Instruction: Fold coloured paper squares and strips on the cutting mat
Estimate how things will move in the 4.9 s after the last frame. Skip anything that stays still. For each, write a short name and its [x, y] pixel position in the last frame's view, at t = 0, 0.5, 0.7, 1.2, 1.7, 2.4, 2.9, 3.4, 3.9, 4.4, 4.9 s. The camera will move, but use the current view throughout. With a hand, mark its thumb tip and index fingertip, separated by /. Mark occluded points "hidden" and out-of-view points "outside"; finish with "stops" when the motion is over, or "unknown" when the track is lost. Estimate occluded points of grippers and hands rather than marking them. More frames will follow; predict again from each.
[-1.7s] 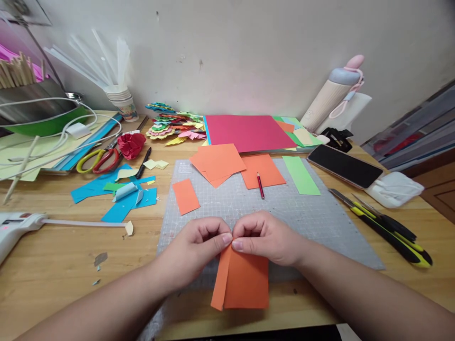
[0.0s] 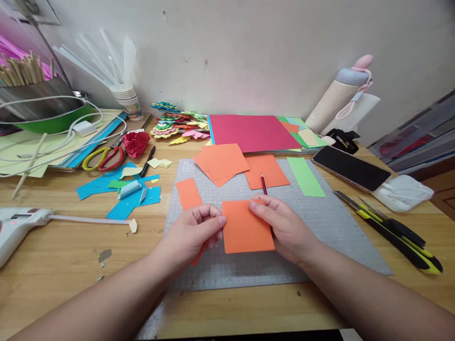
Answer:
orange paper square: hidden hidden hidden hidden hidden [310, 150] [251, 173] [237, 133] [281, 171] [284, 173] [284, 173]
narrow orange paper strip: [199, 255] [197, 252] [196, 255] [194, 262] hidden hidden [202, 237] [202, 240] [214, 222] [215, 216] [217, 215]
short red pencil: [263, 184] [263, 184] [263, 184] [263, 184] [263, 184] [263, 184] [263, 184] [263, 184] [263, 184] [261, 177] [310, 181]
left hand: [230, 217]/[219, 227] [224, 208]/[223, 219] [225, 215]/[221, 221] [224, 222]/[218, 227] [210, 229]/[208, 233] [219, 210]/[211, 224] [211, 217]/[214, 206] [213, 217]/[216, 208] [211, 224]/[217, 208] [216, 229]/[224, 209] [192, 204]/[200, 193]
right hand: [248, 203]/[249, 213] [248, 203]/[242, 208] [247, 205]/[243, 210] [247, 208]/[242, 213] [242, 220]/[253, 232] [306, 153]/[311, 157] [251, 176]/[252, 167] [243, 140]/[249, 145] [283, 169]/[284, 161] [262, 188]/[262, 187] [307, 180]/[308, 179]

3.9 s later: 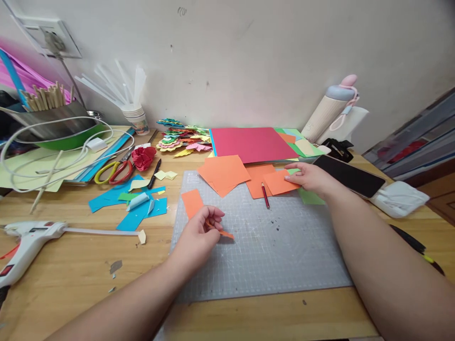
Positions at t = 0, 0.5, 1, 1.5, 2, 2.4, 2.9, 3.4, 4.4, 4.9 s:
narrow orange paper strip: [220, 231] [221, 225] [223, 224] [219, 218] [208, 219] [202, 229] [202, 229] [202, 229] [202, 229] hidden
short red pencil: [265, 196] [262, 188] [309, 190] [306, 191] stops
orange paper sheet: [225, 172] [225, 172] [225, 172] [225, 172] [225, 172] [225, 172] [224, 173] [243, 186] [234, 204] [235, 222]
left hand: [217, 233]/[223, 217] [222, 238]/[230, 219] [199, 214]/[206, 203] [191, 207]/[187, 194] [197, 205]/[186, 199] [197, 202]/[198, 197] [203, 210]/[204, 205] [220, 208]/[217, 200] [211, 206]/[202, 186] [225, 230]/[227, 234]
right hand: [283, 178]/[284, 170] [264, 197]/[264, 196] [308, 188]/[308, 187] [234, 255]/[217, 239] [217, 271]/[204, 230] [218, 198]/[214, 186] [240, 167]/[242, 160] [258, 197]/[254, 188] [254, 205]/[249, 204] [245, 243]/[242, 248]

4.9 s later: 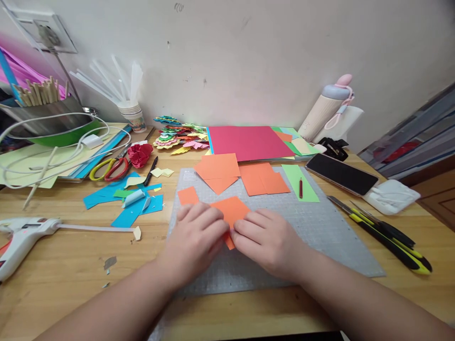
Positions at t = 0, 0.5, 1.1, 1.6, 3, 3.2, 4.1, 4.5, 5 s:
left hand: [219, 226]/[222, 231] [224, 234]/[222, 240] [222, 222]/[219, 227] [213, 220]/[220, 221] [211, 221]/[220, 219] [212, 220]/[220, 218] [211, 220]/[220, 219] [212, 219]/[220, 219] [219, 218]/[216, 219]
right hand: [239, 239]/[236, 244] [245, 226]/[248, 233] [235, 240]/[225, 234] [240, 247]/[223, 236] [229, 260]/[219, 233] [230, 258]/[219, 233] [229, 259]/[219, 233] [230, 259]/[219, 234] [233, 252]/[220, 235]

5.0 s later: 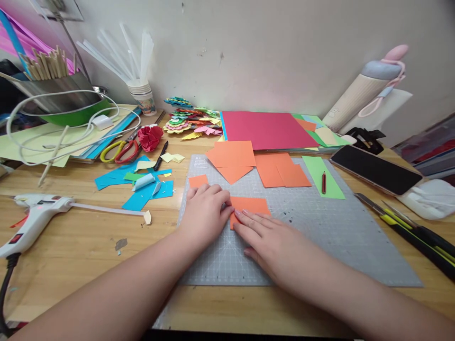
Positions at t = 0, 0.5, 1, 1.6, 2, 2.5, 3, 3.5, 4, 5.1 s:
orange paper sheet: [250, 209] [249, 209] [249, 210] [250, 212] [251, 213] [251, 214] [250, 213] [250, 211] [245, 237] [235, 212]
left hand: [231, 207]/[228, 208] [231, 208]/[227, 209] [232, 208]/[227, 209] [232, 209]/[228, 209] [232, 209]/[228, 208] [232, 208]/[227, 208] [232, 208]/[233, 209] [240, 205]/[237, 209] [241, 219]/[237, 227] [227, 193]/[223, 207]
right hand: [246, 244]/[232, 225] [258, 246]/[233, 227] [247, 244]/[236, 238] [244, 252]/[228, 237] [243, 247]/[234, 232] [282, 237]/[263, 238] [274, 230]/[267, 225] [266, 198]/[258, 198] [251, 217]/[251, 221] [283, 194]/[283, 198]

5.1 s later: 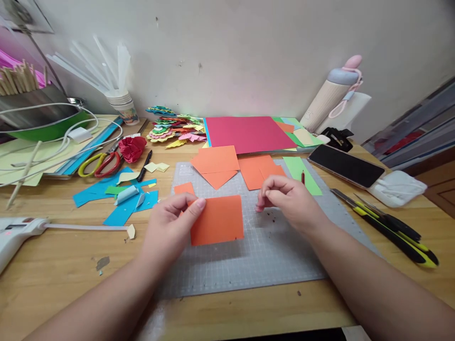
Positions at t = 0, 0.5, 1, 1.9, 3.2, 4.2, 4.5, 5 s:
orange paper sheet: [217, 220] [230, 272] [252, 238] [234, 218] [236, 246] [237, 246] [220, 229] [233, 266]
left hand: [207, 202]/[205, 216] [222, 243]/[223, 251] [207, 232]/[206, 236] [220, 212]/[224, 200] [229, 237]/[229, 244] [226, 243]/[225, 255] [207, 213]/[202, 226] [226, 237]/[227, 244]
right hand: [262, 198]/[262, 202] [233, 245]/[239, 248] [259, 207]/[270, 212] [246, 199]/[239, 201] [241, 236]/[238, 244] [255, 239]/[256, 252] [268, 203]/[266, 211] [232, 243]/[244, 247]

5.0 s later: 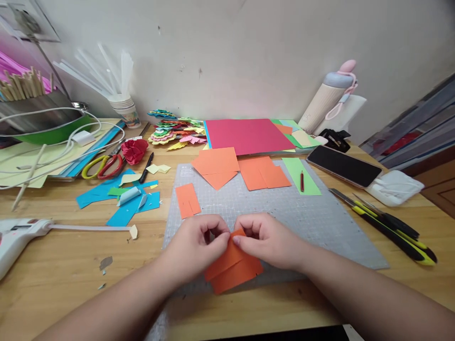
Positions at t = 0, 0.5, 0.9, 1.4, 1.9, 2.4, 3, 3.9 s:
orange paper sheet: [234, 264] [245, 238] [244, 229] [223, 217] [241, 223] [242, 232] [244, 233] [235, 209]
wide orange paper strip: hidden hidden hidden hidden [218, 216] [221, 227] [224, 239] [210, 210]
left hand: [227, 236]/[228, 243] [209, 228]/[209, 235] [232, 235]/[234, 208] [223, 224]/[226, 207] [212, 211]/[212, 191] [215, 227]/[227, 212] [213, 229]/[227, 213] [204, 195]/[202, 212]
right hand: [233, 241]/[245, 246] [252, 205]/[261, 217] [247, 199]/[257, 209] [233, 230]/[221, 207] [244, 206]/[240, 200] [252, 208]/[251, 207] [255, 211]/[258, 211] [251, 190]/[254, 205]

